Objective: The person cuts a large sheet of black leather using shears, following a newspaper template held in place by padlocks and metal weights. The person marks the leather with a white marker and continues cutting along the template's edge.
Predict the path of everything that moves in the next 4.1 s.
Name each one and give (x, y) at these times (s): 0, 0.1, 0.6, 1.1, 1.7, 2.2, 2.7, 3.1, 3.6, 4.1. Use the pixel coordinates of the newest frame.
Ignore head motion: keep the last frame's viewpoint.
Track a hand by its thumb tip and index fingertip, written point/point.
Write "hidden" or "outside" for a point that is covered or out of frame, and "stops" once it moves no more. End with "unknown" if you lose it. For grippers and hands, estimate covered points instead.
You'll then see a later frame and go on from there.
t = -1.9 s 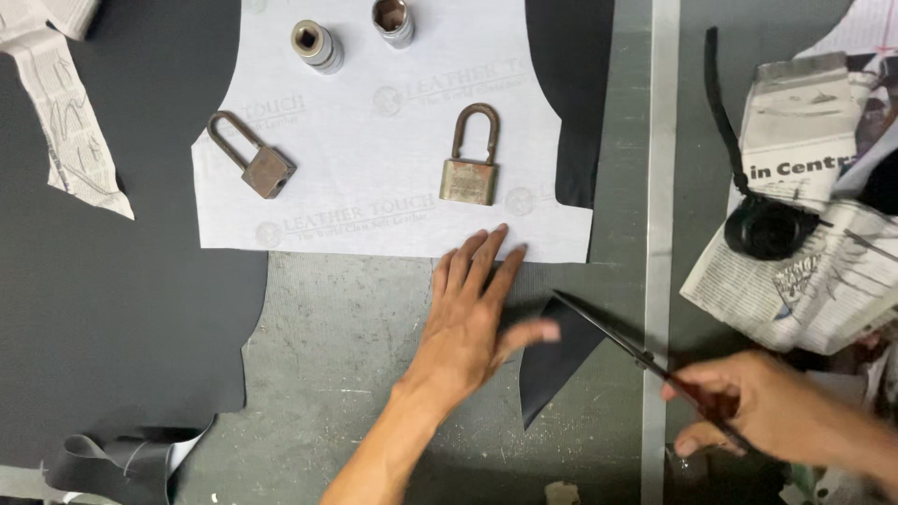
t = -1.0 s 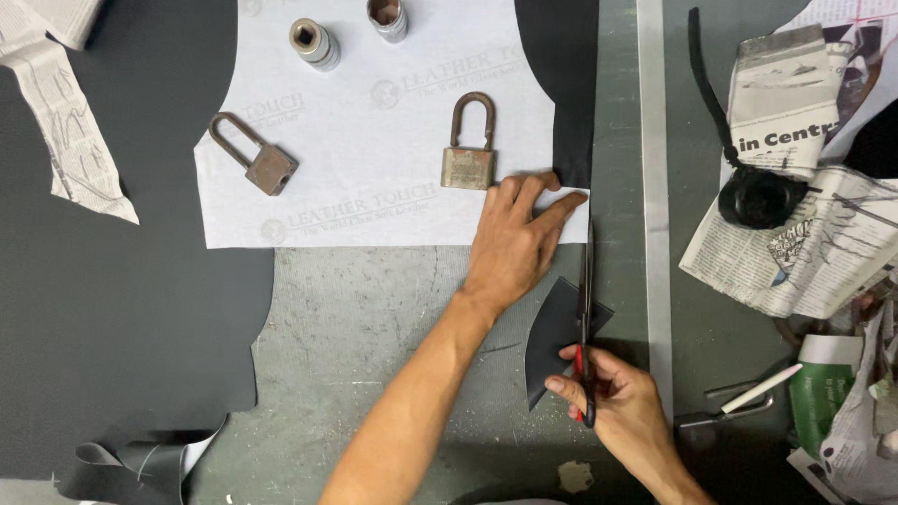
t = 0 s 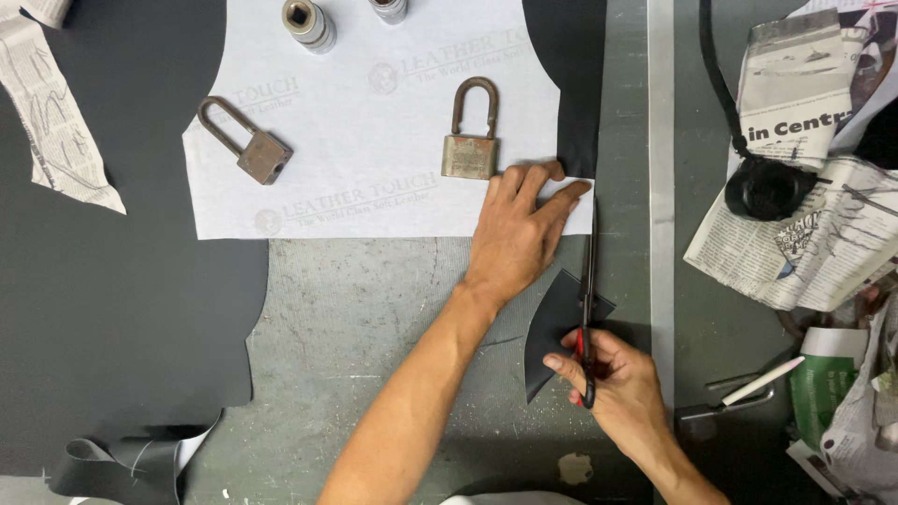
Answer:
shears with red and black handles: (588, 320) (588, 317) (588, 302) (676, 312) (719, 208) (722, 208) (717, 211) (706, 215) (671, 237) (622, 282)
left hand: (569, 208)/(587, 183) (569, 207)/(587, 182) (571, 205)/(583, 177) (577, 209)/(576, 182) (577, 227)/(569, 189) (577, 228)/(571, 189) (577, 227)/(570, 190) (535, 217)/(560, 180) (542, 170)/(550, 148) (515, 158)/(552, 140)
right hand: (550, 363)/(559, 348) (550, 362)/(558, 348) (551, 343)/(561, 331) (669, 369)/(671, 347) (772, 268)/(746, 233) (770, 263)/(743, 232) (758, 270)/(740, 238) (744, 278)/(724, 245) (693, 306)/(692, 277) (613, 334)/(608, 309)

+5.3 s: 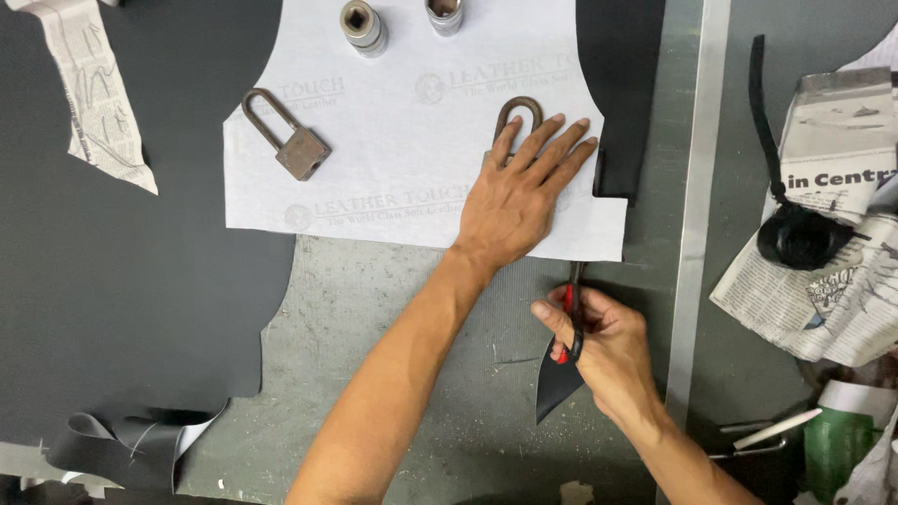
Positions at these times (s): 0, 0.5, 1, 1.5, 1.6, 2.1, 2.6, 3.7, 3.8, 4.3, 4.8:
shears with red and black handles: (577, 281) (577, 280) (578, 271) (644, 239) (663, 221) (674, 217) (641, 204) (598, 161) (594, 156) (582, 132) (577, 115)
left hand: (547, 183)/(592, 139) (543, 182)/(593, 136) (543, 182)/(591, 135) (563, 132)/(574, 105) (564, 88)/(566, 60) (568, 65)/(562, 30) (567, 63)/(564, 15) (542, 60)/(568, 6) (543, 59)/(568, 2) (541, 59)/outside (541, 59)/outside
right hand: (539, 309)/(544, 304) (541, 294)/(546, 291) (544, 273)/(550, 278) (634, 283)/(628, 281) (655, 275)/(653, 268) (659, 273)/(673, 253) (617, 255)/(629, 248) (568, 198)/(576, 202) (565, 191)/(574, 196) (549, 161)/(558, 174) (539, 144)/(550, 159)

